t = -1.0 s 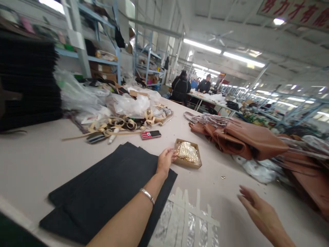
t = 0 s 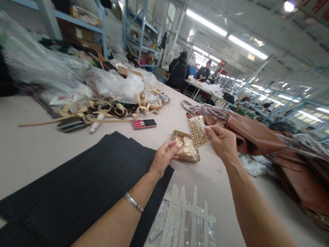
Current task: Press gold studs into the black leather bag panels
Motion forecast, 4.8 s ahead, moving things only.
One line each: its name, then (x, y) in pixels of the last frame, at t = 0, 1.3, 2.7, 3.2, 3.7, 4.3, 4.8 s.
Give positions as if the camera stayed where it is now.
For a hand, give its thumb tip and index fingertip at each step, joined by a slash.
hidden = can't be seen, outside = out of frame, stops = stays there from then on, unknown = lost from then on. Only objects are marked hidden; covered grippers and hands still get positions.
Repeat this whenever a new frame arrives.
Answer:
sheet of gold studs: (198, 131) (187, 182) (186, 185) (184, 176) (185, 182) (183, 181) (179, 178)
clear plastic wrapper: (198, 131) (187, 180) (187, 181) (186, 174) (187, 178) (185, 176) (180, 172)
left hand: (180, 147)/(178, 144) (203, 187)/(202, 179) (203, 186)/(209, 176) unknown
right hand: (206, 131)/(204, 134) (209, 186)/(208, 188) (212, 190)/(207, 185) (208, 187)/(203, 182) (206, 188)/(200, 191) (204, 188)/(198, 191) (203, 186)/(197, 190)

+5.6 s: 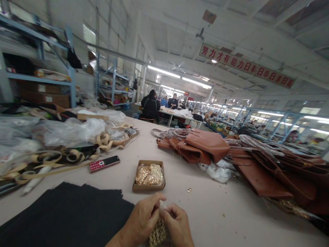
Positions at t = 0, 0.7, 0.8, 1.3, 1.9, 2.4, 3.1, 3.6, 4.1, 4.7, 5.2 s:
sheet of gold studs: (158, 230) (158, 236) (158, 237) (158, 238) (159, 235) (167, 241) outside outside (160, 243) (165, 241) (169, 236)
clear plastic wrapper: (160, 220) (159, 230) (159, 230) (158, 232) (160, 227) (168, 233) (165, 238) (163, 242) (162, 227) (165, 223) (169, 219)
left hand: (157, 209)/(164, 202) (157, 213)/(163, 213) (158, 212)/(163, 212) (156, 216)/(161, 214) (157, 218)/(162, 220) (162, 236)/(164, 237) (168, 227)/(163, 236) (160, 224)/(162, 227) (157, 212)/(154, 215) (157, 221)/(152, 228) (172, 238)/(171, 227)
right hand: (161, 212)/(162, 219) (163, 214)/(162, 218) (163, 215)/(160, 215) (162, 216)/(160, 221) (168, 212)/(163, 214) (174, 210)/(171, 204) (172, 212)/(171, 203) (170, 216)/(165, 214) (167, 218)/(164, 209) (171, 208)/(167, 210) (172, 208)/(168, 213)

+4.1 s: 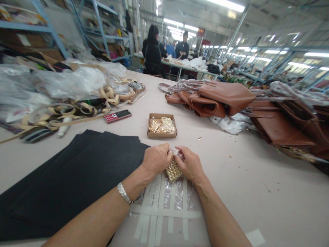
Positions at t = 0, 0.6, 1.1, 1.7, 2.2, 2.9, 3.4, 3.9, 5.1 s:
sheet of gold studs: (173, 169) (177, 168) (180, 166) (184, 168) (179, 157) (178, 173) (180, 181) (183, 185) (185, 184)
clear plastic wrapper: (174, 161) (177, 159) (180, 156) (186, 157) (188, 151) (187, 157) (186, 157) (189, 155) (185, 146)
left hand: (169, 151)/(167, 153) (170, 157)/(166, 161) (183, 168)/(182, 161) (186, 178)/(177, 183) (176, 157)/(177, 147) (185, 159)/(186, 165) (186, 164)/(187, 171) (186, 159)/(186, 165) (179, 149)/(177, 152)
right hand: (178, 156)/(175, 149) (181, 150)/(177, 151) (182, 149)/(179, 153) (190, 146)/(186, 148) (197, 144)/(194, 148) (192, 145)/(191, 147) (189, 146)/(189, 146) (195, 143)/(195, 144) (181, 165)/(180, 166)

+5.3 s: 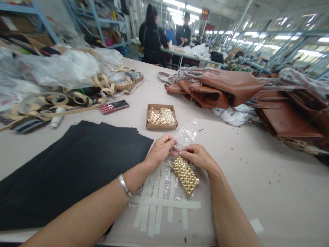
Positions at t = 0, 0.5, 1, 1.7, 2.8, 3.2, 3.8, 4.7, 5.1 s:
clear plastic wrapper: (185, 137) (184, 139) (180, 133) (182, 132) (178, 133) (175, 139) (166, 132) (161, 134) (163, 139)
left hand: (178, 140)/(177, 143) (177, 139)/(176, 143) (173, 134)/(174, 139) (178, 139)/(181, 143) (173, 135)/(175, 137) (174, 134)/(174, 138) (161, 126)/(164, 128) (154, 125)/(158, 129) (164, 133)/(163, 140)
right hand: (180, 154)/(181, 159) (184, 157)/(188, 161) (182, 151)/(184, 155) (184, 150)/(185, 149) (182, 144)/(182, 145) (184, 146)/(183, 148) (180, 146)/(180, 143) (176, 144)/(173, 146) (192, 132)/(188, 132)

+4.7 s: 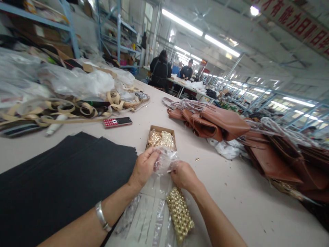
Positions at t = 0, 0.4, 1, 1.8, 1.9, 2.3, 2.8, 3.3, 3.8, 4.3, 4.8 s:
sheet of gold studs: (180, 213) (180, 213) (180, 213) (180, 213) (180, 210) (182, 210) (171, 200) (162, 189) stops
clear plastic wrapper: (164, 161) (169, 168) (167, 171) (236, 196) (242, 198) (289, 217) (289, 217) hidden hidden hidden hidden
left hand: (158, 151)/(161, 155) (166, 160)/(164, 167) (168, 161)/(168, 163) (181, 200)/(184, 183) (181, 210)/(188, 189) (180, 211)/(188, 190) (174, 170)/(174, 168) (165, 159)/(167, 161) (159, 151)/(161, 155) stops
right hand: (174, 173)/(170, 174) (190, 160)/(186, 160) (173, 172)/(172, 171) unknown

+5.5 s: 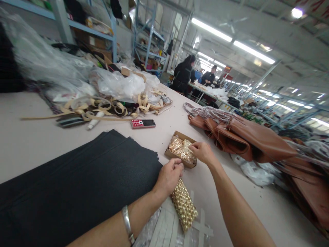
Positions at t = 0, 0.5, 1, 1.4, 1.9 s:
left hand: (182, 165)/(182, 162) (181, 165)/(182, 163) (181, 167)/(181, 153) stops
right hand: (190, 148)/(189, 150) (182, 143)/(182, 140) (182, 139)/(186, 140) (183, 141)/(189, 144) (188, 140)/(189, 139)

